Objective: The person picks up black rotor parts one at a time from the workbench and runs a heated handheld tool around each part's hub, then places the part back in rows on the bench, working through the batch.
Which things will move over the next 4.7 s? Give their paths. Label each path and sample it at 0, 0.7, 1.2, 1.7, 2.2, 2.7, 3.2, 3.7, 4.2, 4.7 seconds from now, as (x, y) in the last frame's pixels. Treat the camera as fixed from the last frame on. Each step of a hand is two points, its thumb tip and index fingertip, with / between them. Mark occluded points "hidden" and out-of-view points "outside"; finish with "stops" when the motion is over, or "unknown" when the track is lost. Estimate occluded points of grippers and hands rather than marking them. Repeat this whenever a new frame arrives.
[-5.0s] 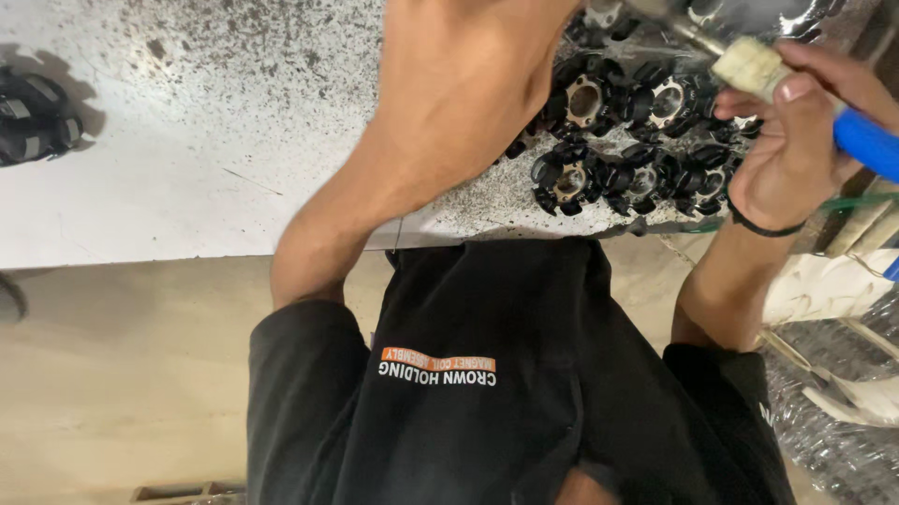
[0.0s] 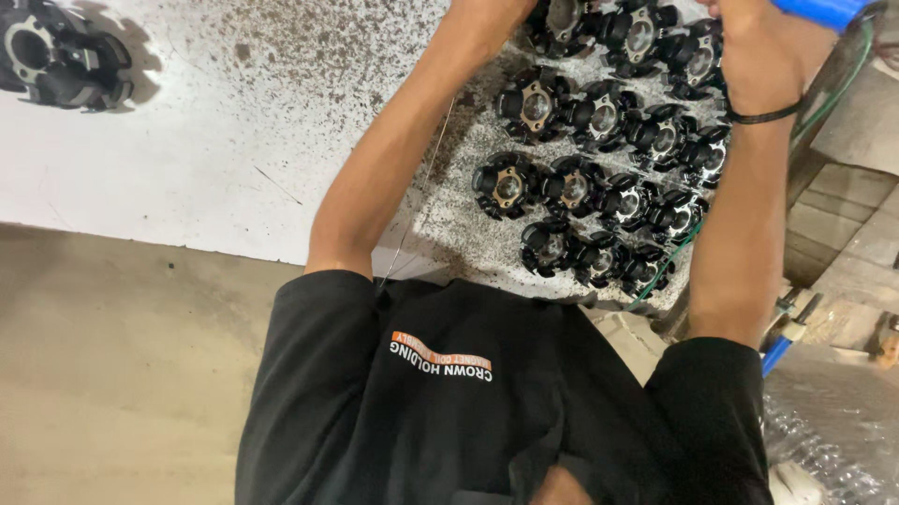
blue soldering iron with long taped grip: hidden (652, 102) (647, 102) (679, 89) (617, 200) (605, 189) (587, 261) (565, 282) (549, 277) (606, 230)
thin solder wire: hidden (389, 246) (427, 208) (470, 164) (519, 114) (396, 262) (443, 232) (493, 200) (487, 199) (563, 263)

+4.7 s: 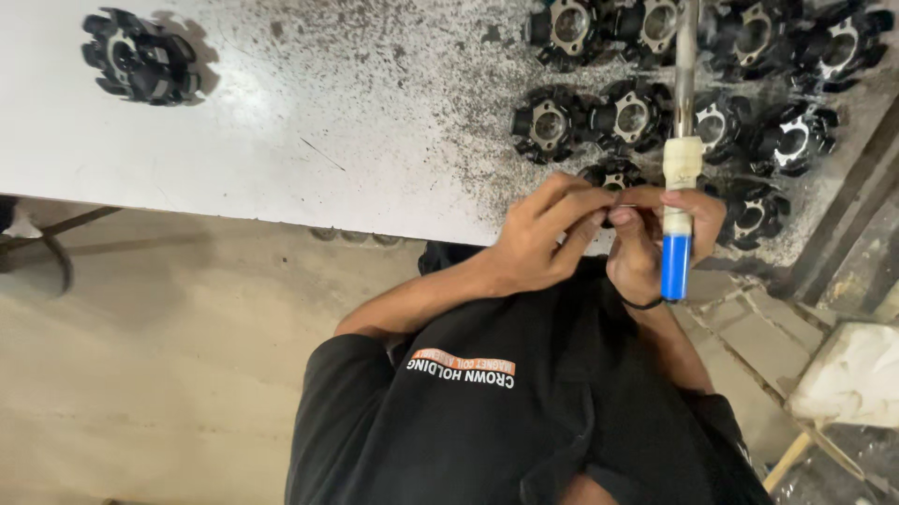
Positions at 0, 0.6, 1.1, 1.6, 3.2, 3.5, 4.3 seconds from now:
blue soldering iron with long taped grip: (683, 161) (787, 171) (788, 179) (802, 199) (814, 175) (797, 165) (785, 179)
thin solder wire: (627, 206) (679, 227) (665, 236) (667, 250) (680, 230) (667, 230) (662, 242)
left hand: (595, 211)/(604, 194) (539, 173)/(521, 84) unknown
right hand: (629, 208)/(672, 197) (716, 213)/(768, 205) (711, 221)/(762, 212) (719, 232)/(772, 229) (730, 211)/(786, 204) (716, 207)/(770, 200) (710, 216)/(765, 209)

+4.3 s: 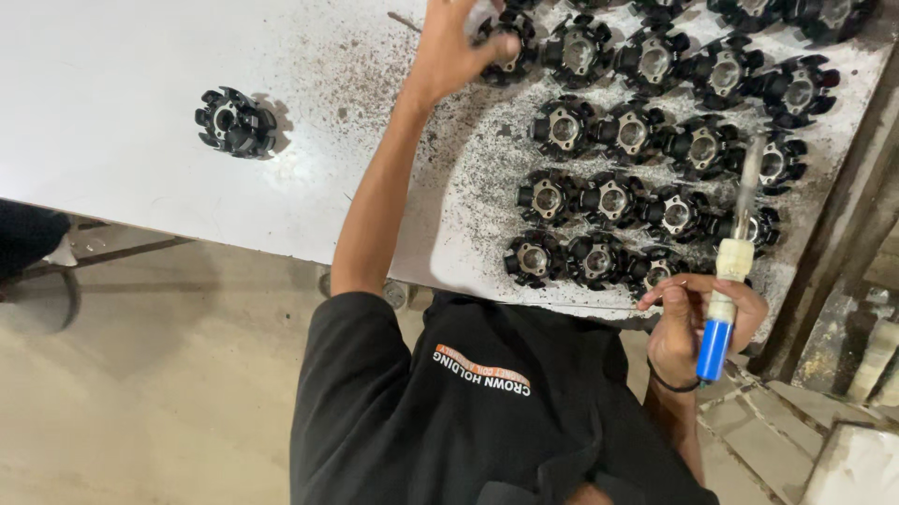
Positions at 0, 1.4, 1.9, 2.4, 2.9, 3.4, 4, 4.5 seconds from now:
blue soldering iron with long taped grip: (733, 260) (701, 243) (692, 255) (656, 257) (632, 309) (626, 354) (602, 351) (612, 304)
thin solder wire: (639, 307) (617, 299) (607, 303) (585, 290) (396, 273) (523, 284) (510, 292) (370, 260)
black rotor with metal hub: (226, 119) (495, 121) (496, 124) (496, 124) hidden hidden hidden hidden
black rotor with metal hub: (256, 130) (256, 130) (428, 170) (482, 188) stops
left hand: (519, 70)/(499, 15) (505, 165)/(486, 123) (430, 201)/(424, 177) (521, 254)/(516, 216) (479, 266)/(490, 254) (505, 293)/(513, 282) (520, 300)/(526, 283) (444, 215)/(440, 204)
right hand: (677, 287)/(721, 284) (655, 280)/(697, 274) (641, 287)/(681, 283) (600, 284)/(639, 282) (672, 372)/(650, 301) (639, 371)/(638, 344) (611, 364)/(614, 336) (635, 321)/(637, 294)

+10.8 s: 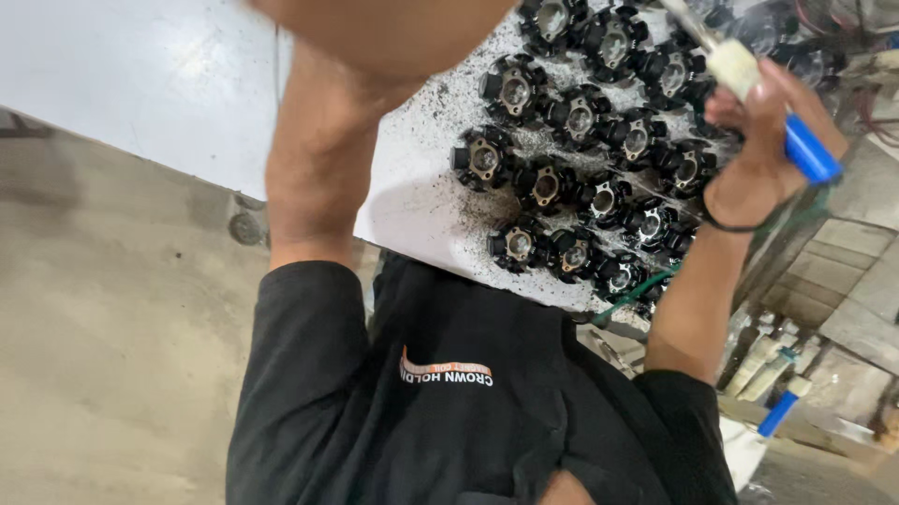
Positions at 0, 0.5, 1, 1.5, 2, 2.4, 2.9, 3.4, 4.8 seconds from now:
blue soldering iron with long taped grip: (735, 69) (733, 423) (714, 439) (765, 379) hidden hidden hidden hidden hidden
blue soldering iron with short white collar: hidden hidden (740, 403) (770, 402) (701, 462) (596, 283) (569, 239) (539, 248) (549, 246)
thin solder wire: hidden hidden (574, 320) (574, 317) (572, 313) (516, 290) (440, 258) (355, 222) (372, 238)
right hand: (774, 86)/(783, 64) (730, 444)/(741, 436) (719, 475)/(713, 449) (752, 389)/(773, 398) (688, 474)/(701, 486) (601, 351)/(635, 348) (611, 268)/(581, 225) (545, 258)/(549, 233) (557, 247)/(555, 231)

